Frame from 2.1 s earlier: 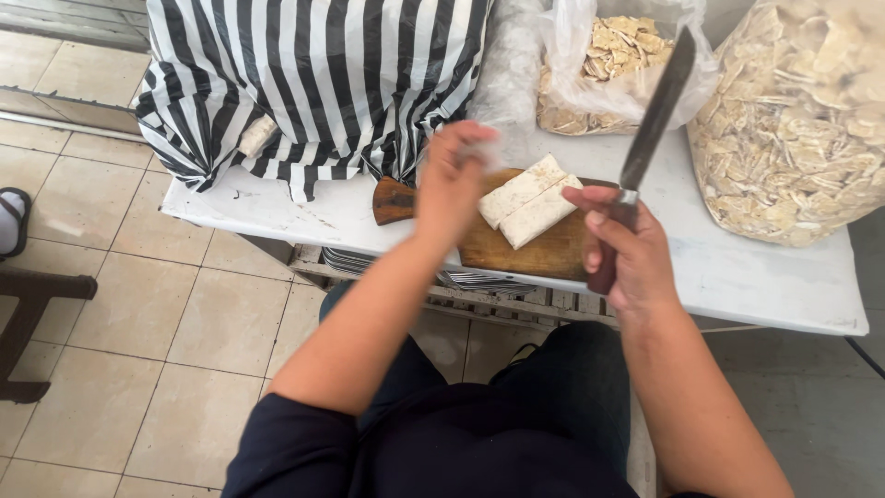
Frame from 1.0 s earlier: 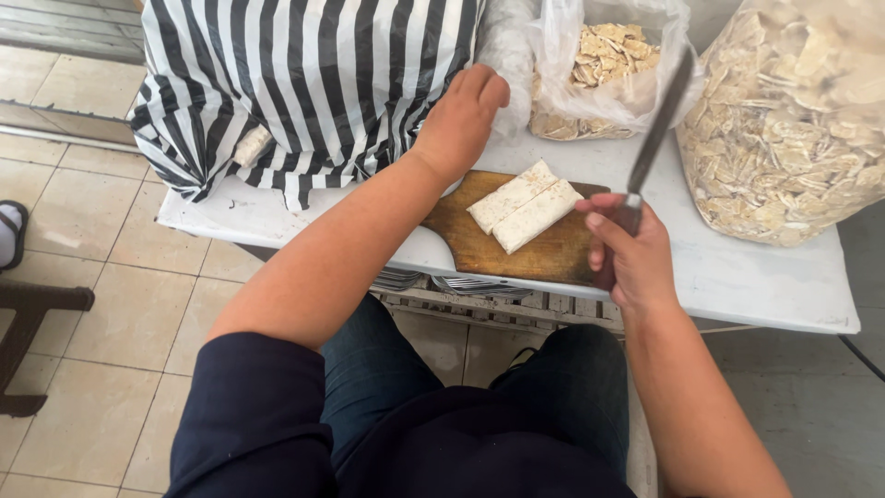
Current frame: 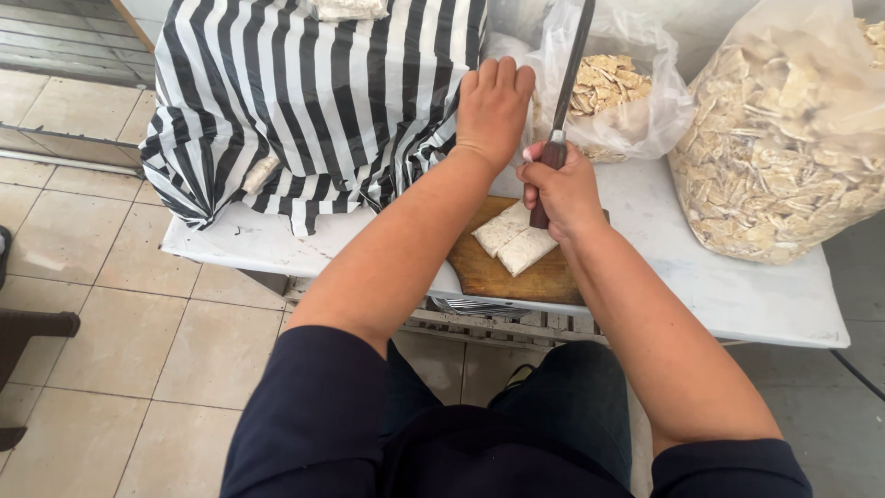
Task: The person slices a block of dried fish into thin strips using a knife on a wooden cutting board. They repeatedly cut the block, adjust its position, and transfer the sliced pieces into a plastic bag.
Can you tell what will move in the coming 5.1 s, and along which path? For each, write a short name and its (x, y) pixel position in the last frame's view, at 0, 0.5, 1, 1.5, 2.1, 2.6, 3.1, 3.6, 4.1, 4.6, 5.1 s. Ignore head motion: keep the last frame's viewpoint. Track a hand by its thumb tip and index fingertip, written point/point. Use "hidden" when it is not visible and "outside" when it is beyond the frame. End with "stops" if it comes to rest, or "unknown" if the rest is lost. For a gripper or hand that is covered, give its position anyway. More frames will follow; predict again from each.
knife with dark wooden handle: (561, 116) (565, 125) (550, 138) (617, 255) (598, 266) (601, 248) (595, 280) (589, 282) (578, 283) stops
clear plastic wrapper: (527, 131) (515, 147) (522, 144) (487, 164) stops
left hand: (514, 98)/(519, 87) (496, 140)/(508, 129) (516, 136)/(519, 123) (522, 267)/(496, 204) (513, 273)/(503, 211) (501, 281)/(503, 212) (499, 282)/(509, 209) (500, 286)/(499, 207) (496, 286)/(492, 217) (538, 272)/(537, 227) (538, 267)/(537, 228)
right hand: (520, 167)/(534, 152) (524, 171)/(539, 157) (523, 189)/(534, 172) (628, 282)/(625, 260) (611, 297)/(605, 273) (577, 303)/(608, 268) (598, 314)/(599, 284) (594, 314)/(596, 290) (584, 313)/(581, 294) (588, 312)/(579, 290) (589, 308)/(582, 291)

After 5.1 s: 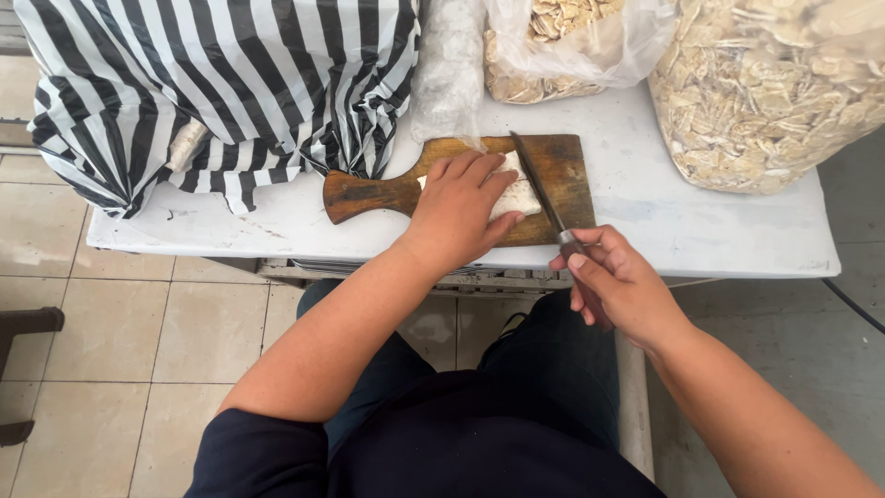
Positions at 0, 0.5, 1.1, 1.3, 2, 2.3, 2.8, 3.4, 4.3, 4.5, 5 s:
knife with dark wooden handle: (561, 230) (564, 226) (562, 228) (561, 232) (552, 224) (552, 221) (567, 214) (572, 258) (575, 252) (580, 255) (574, 261)
right hand: (576, 256)/(567, 238) (579, 255)/(571, 239) (580, 260)/(575, 235) (578, 266)/(577, 245) (567, 254)/(564, 242) (568, 252)/(566, 241) (579, 244)/(581, 229) (594, 288)/(583, 266) (594, 282)/(585, 265) (599, 286)/(592, 269) (593, 291)/(584, 273)

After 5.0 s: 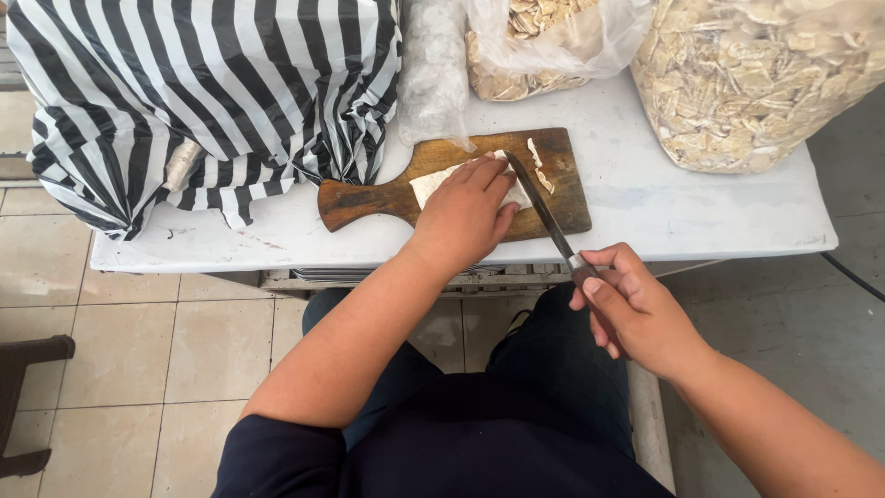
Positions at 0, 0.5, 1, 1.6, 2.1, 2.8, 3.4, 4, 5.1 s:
knife with dark wooden handle: (570, 255) (552, 229) (587, 285) (574, 258) (548, 229) (573, 254) (565, 251) (570, 271) (543, 226)
right hand: (590, 282)/(581, 266) (571, 260)/(563, 242) (604, 312)/(591, 293) (596, 289)/(585, 266) (567, 255)/(558, 239) (592, 284)/(583, 266) (585, 281)/(573, 259) (588, 297)/(579, 280) (561, 253)/(553, 234)

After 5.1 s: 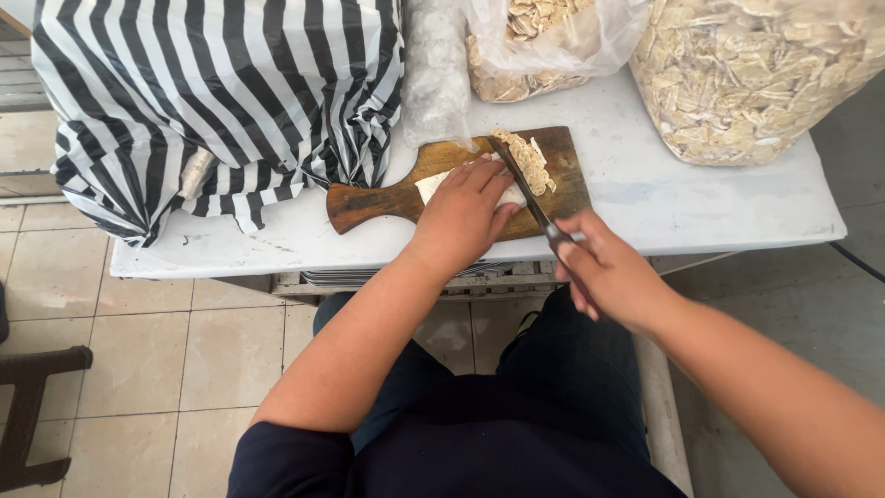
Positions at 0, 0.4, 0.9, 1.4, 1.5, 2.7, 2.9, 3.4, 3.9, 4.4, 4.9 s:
knife with dark wooden handle: (545, 224) (575, 273) (576, 255) (547, 229) (540, 221) (562, 251) (539, 220) (582, 283) (571, 258) (569, 253) (563, 252)
left hand: (513, 208)/(508, 177) (512, 207)/(508, 174) (511, 212)/(507, 174) (511, 209)/(507, 175) (511, 209)/(507, 176) (508, 212)/(506, 177) (508, 212)/(506, 177) (507, 212)/(504, 173) (507, 214)/(502, 170) (505, 217)/(492, 163) (508, 215)/(500, 173)
right hand: (563, 250)/(555, 233) (597, 304)/(586, 284) (599, 286)/(586, 264) (564, 257)/(556, 237) (554, 244)/(548, 227) (581, 280)/(569, 256) (557, 249)/(548, 232) (602, 312)/(590, 293) (596, 288)/(584, 267) (587, 281)/(577, 263) (585, 284)/(575, 263)

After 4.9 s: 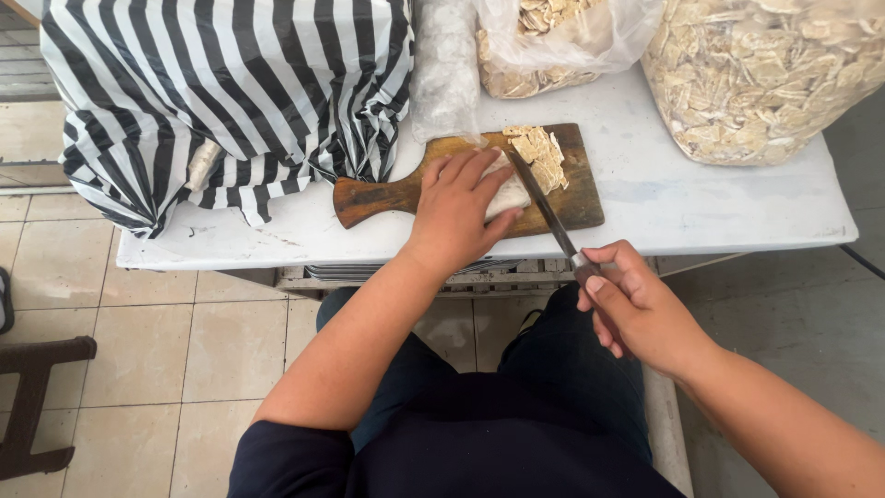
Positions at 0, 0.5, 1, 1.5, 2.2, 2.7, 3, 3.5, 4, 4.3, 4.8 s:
knife with dark wooden handle: (570, 250) (568, 252) (542, 217) (573, 263) (557, 239) (576, 270) (571, 259) (569, 255) (544, 226) (586, 287) (569, 257)
right hand: (592, 282)/(582, 261) (591, 286)/(580, 262) (562, 245)/(553, 228) (598, 294)/(588, 275) (578, 267)/(567, 248) (595, 297)/(587, 285) (594, 287)/(581, 271) (593, 284)/(578, 261) (562, 254)/(554, 238) (598, 308)/(588, 291) (594, 290)/(578, 264)

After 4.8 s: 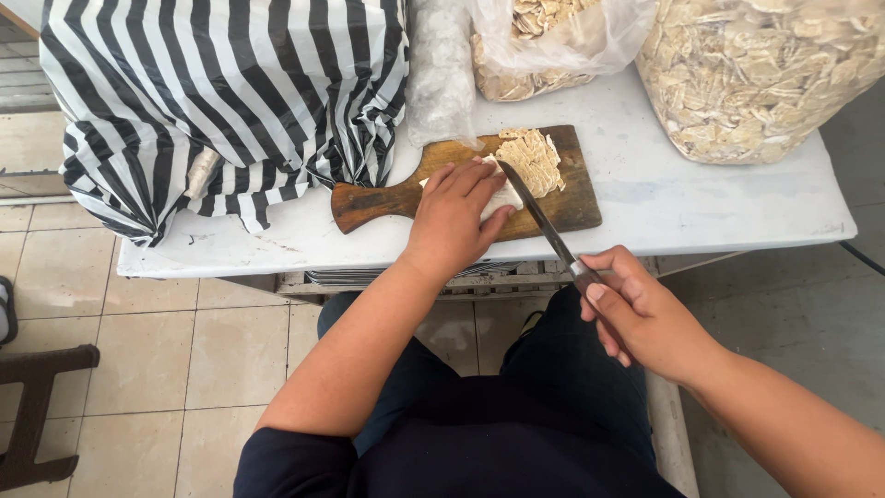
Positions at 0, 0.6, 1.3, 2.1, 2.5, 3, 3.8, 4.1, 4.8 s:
knife with dark wooden handle: (568, 259) (552, 244) (569, 263) (568, 277) (559, 251) (561, 257) (572, 283) (566, 260) (538, 232)
right hand: (593, 291)/(578, 265) (568, 268)/(563, 255) (596, 294)/(582, 271) (587, 304)/(579, 290) (583, 279)/(572, 261) (584, 287)/(571, 264) (588, 304)/(580, 290) (590, 290)/(576, 270) (557, 259)/(546, 242)

